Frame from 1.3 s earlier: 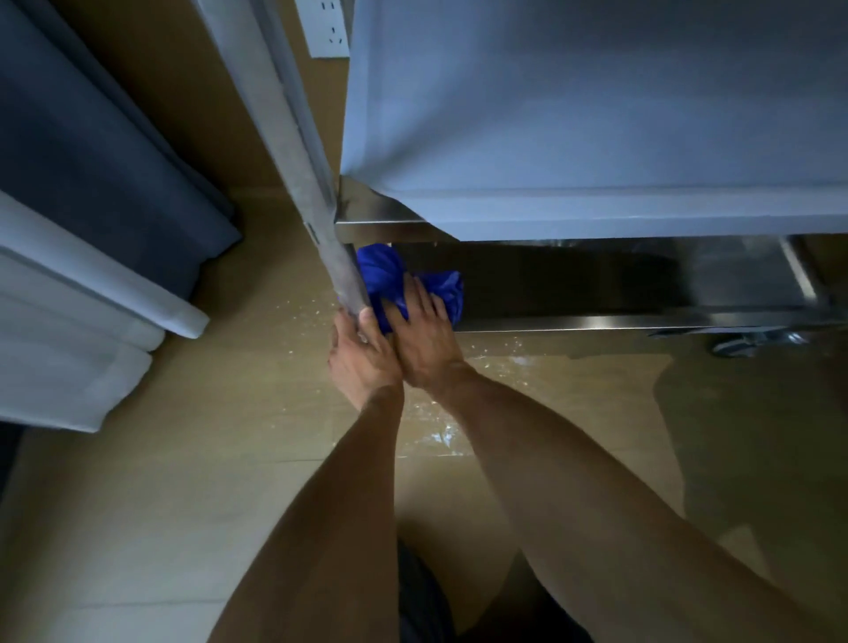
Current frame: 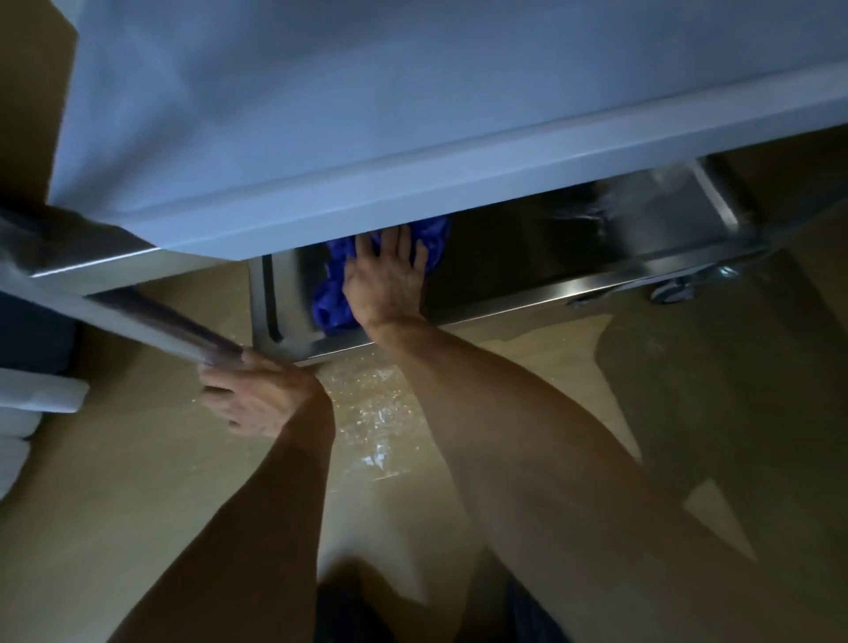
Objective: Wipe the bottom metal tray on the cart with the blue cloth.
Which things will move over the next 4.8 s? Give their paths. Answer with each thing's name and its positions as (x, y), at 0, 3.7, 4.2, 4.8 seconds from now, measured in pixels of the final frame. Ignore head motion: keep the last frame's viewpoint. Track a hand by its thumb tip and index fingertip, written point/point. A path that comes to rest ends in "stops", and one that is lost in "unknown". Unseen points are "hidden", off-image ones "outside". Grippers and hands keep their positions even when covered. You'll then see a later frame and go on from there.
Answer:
blue cloth: (371, 268) hidden hidden (403, 300)

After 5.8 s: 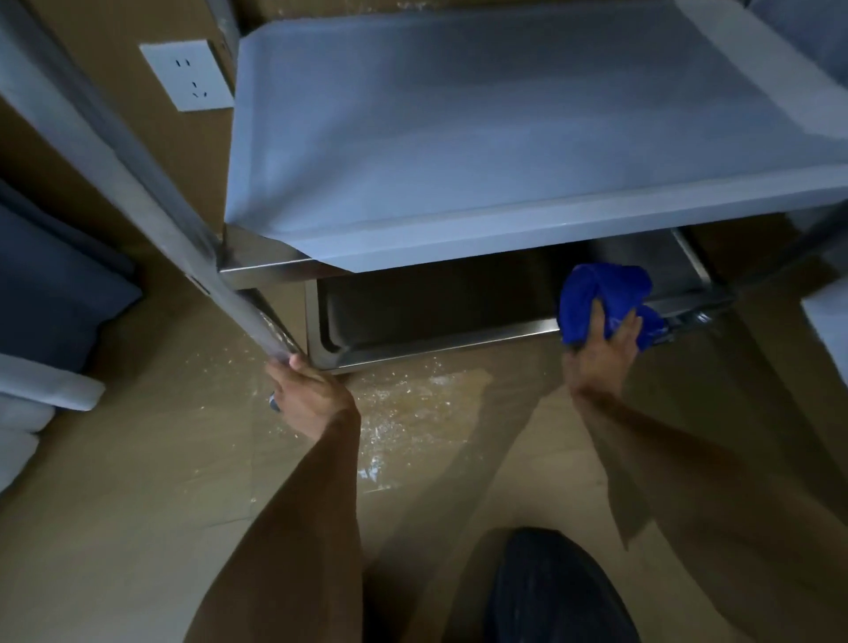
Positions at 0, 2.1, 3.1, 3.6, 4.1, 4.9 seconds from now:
blue cloth: (604, 302) (687, 268) (676, 275) (703, 269) (557, 288) (356, 335)
left hand: (288, 356)/(289, 362) (413, 344)/(416, 367) (455, 338)/(454, 356) (527, 297)/(512, 282) (420, 333)/(409, 322) (234, 360)/(243, 370)
right hand: (570, 347)/(596, 310) (654, 292)/(671, 268) (654, 284)/(680, 268) (665, 272)/(696, 256) (531, 264)/(540, 248) (356, 315)/(357, 297)

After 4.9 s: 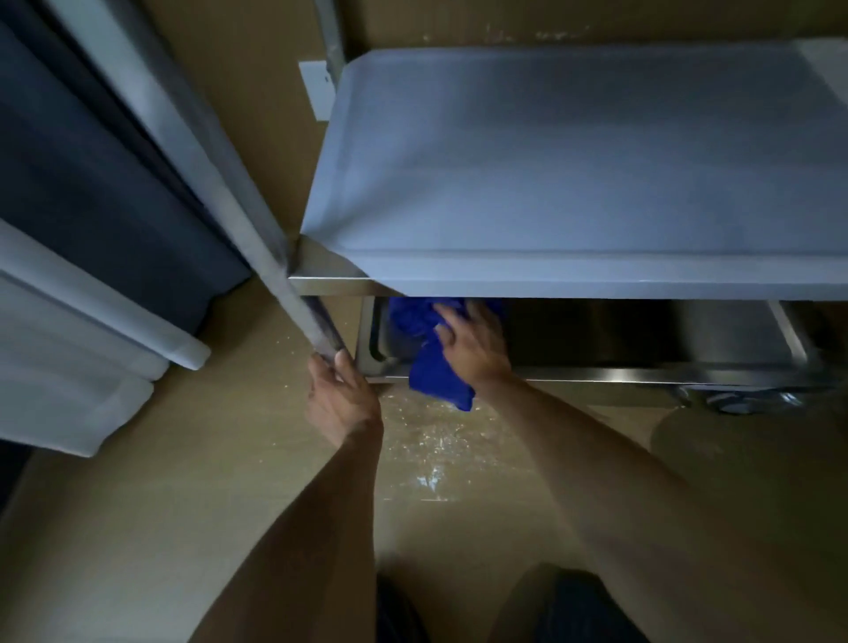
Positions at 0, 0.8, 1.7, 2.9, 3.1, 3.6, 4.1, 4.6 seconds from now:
blue cloth: (439, 345) (419, 341) (810, 355) (401, 377) (421, 413) (557, 466) (577, 580) outside
left hand: (334, 352)/(337, 362) (369, 373)/(357, 392) (499, 401)/(486, 383) (365, 454)/(361, 445) (391, 407)/(417, 430) (567, 473)/(544, 449) (515, 595)/(534, 568) outside/(441, 610)
right hand: (443, 326)/(444, 309) (414, 386)/(417, 342) (783, 380)/(830, 349) (409, 445)/(396, 396) (433, 453)/(416, 424) (576, 415)/(572, 410) (623, 521)/(648, 501) outside

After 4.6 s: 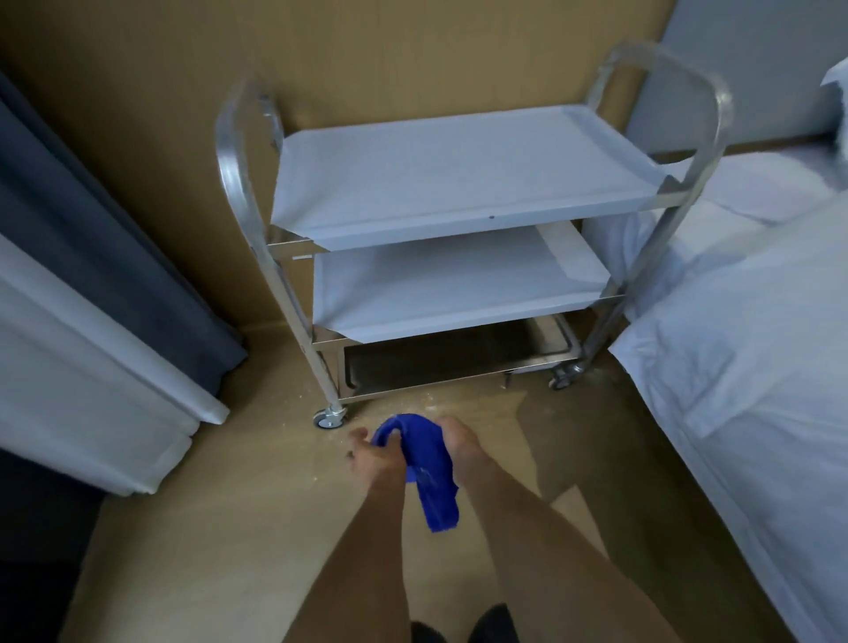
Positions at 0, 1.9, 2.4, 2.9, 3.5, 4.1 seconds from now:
blue cloth: (427, 461) outside outside outside (430, 114) (431, 95)
left hand: (395, 438)/(377, 436) outside outside outside (402, 131)/(395, 154) (435, 124)/(433, 145)
right hand: (434, 421)/(425, 436) outside outside outside (454, 126)/(471, 148) (455, 112)/(458, 120)

